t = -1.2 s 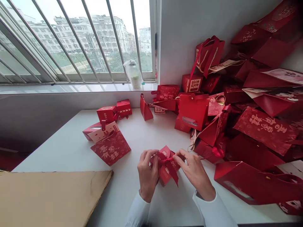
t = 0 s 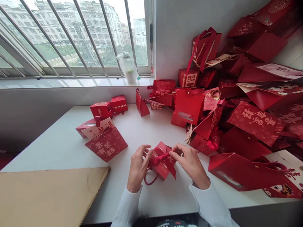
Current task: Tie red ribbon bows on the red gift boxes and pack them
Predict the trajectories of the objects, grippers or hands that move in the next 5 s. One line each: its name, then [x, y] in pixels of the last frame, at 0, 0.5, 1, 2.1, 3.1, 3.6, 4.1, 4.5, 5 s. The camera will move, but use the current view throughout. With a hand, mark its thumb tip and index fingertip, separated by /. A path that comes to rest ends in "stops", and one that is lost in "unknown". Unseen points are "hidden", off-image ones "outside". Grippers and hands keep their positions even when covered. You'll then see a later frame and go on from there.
small red gift box with ribbon bow and cord handles: [162, 161] [164, 161] [166, 162] [164, 163] [163, 166] [163, 168] [167, 169] stops
left hand: [153, 148]/[153, 147] [158, 145]/[158, 151] [158, 147]/[159, 152] [163, 154]/[160, 147] [153, 162]/[147, 171] [154, 170]/[150, 175] [166, 161]/[166, 160] [167, 161]/[168, 165] [166, 161]/[167, 164]

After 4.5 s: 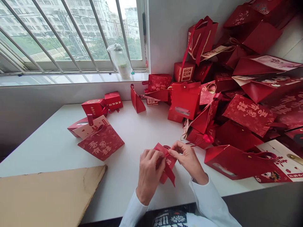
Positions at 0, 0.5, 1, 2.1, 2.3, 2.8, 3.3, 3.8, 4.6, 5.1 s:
small red gift box with ribbon bow and cord handles: [165, 163] [165, 163] [162, 163] [162, 164] [162, 163] [162, 165] [163, 165] [163, 164] [162, 165] [162, 149]
left hand: [164, 157]/[165, 160] [163, 157]/[164, 160] [154, 151]/[154, 149] [154, 147]/[155, 153] [153, 146]/[155, 152] [151, 163]/[147, 171] [162, 154]/[154, 145] [159, 151]/[157, 146] [153, 163]/[144, 171] [153, 143]/[149, 150]
right hand: [169, 149]/[171, 154] [169, 150]/[171, 154] [169, 148]/[172, 144] [160, 156]/[161, 160] [160, 156]/[161, 161] [169, 149]/[169, 149] [165, 149]/[168, 152] [168, 148]/[172, 151] [170, 148]/[172, 142] [171, 133]/[174, 128]

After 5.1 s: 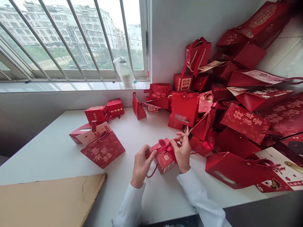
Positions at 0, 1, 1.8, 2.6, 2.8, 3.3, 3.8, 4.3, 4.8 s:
small red gift box with ribbon bow and cord handles: [164, 156] [168, 156] [169, 157] [171, 159] stops
left hand: [155, 149]/[151, 157] [160, 141]/[161, 147] [160, 142]/[160, 148] [167, 151]/[167, 144] [165, 147]/[166, 142] [167, 151]/[170, 152] [167, 143]/[167, 147] [165, 146]/[165, 149] [164, 147]/[165, 150]
right hand: [172, 140]/[176, 135] [174, 145]/[178, 139] [176, 145]/[183, 140] [178, 147]/[184, 142] [178, 147]/[183, 142] [179, 147]/[183, 142] [175, 149]/[179, 144] [176, 151]/[182, 144] [178, 152]/[183, 145]

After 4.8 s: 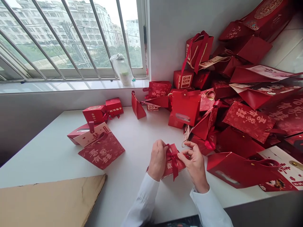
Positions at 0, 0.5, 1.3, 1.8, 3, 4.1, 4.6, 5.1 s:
small red gift box with ribbon bow and cord handles: [172, 161] [172, 161] [172, 163] [172, 165] [173, 170] [174, 170] [167, 167] [156, 159]
left hand: [164, 147]/[165, 151] [164, 147]/[165, 151] [174, 155]/[169, 144] [169, 147]/[170, 148] [164, 155]/[167, 154] [154, 162]/[155, 159] [156, 171]/[153, 159] [145, 159]/[146, 157]
right hand: [178, 152]/[184, 145] [179, 152]/[185, 145] [180, 152]/[185, 145] [182, 151]/[185, 145] [187, 166]/[189, 158] [193, 147]/[189, 147] [174, 156]/[170, 153] [170, 153]/[169, 150]

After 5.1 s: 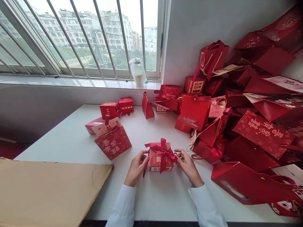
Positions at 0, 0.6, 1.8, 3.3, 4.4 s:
small red gift box with ribbon bow and cord handles: [160, 157] [160, 158] [168, 166] [169, 156] [170, 154]
left hand: [150, 155]/[151, 155] [130, 153]/[127, 150] [161, 142]/[165, 136] [162, 146]/[161, 144] [142, 145]/[141, 135]
right hand: [174, 154]/[173, 152] [185, 145]/[185, 141] [167, 139]/[165, 130] [177, 146]/[175, 143] [191, 132]/[185, 125]

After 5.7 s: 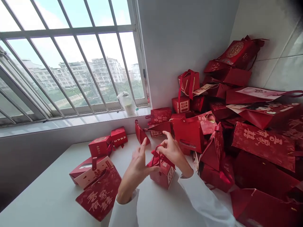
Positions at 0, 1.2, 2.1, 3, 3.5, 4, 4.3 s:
left hand: [160, 166]/[149, 140] [160, 179]/[156, 150] [158, 157]/[164, 151] [159, 154]/[164, 153] [158, 154]/[159, 158] stops
right hand: [161, 147]/[163, 131] [159, 149]/[160, 134] [166, 155]/[161, 150] [167, 155]/[166, 159] [164, 153]/[164, 158] [172, 150]/[170, 153] [169, 156]/[169, 158]

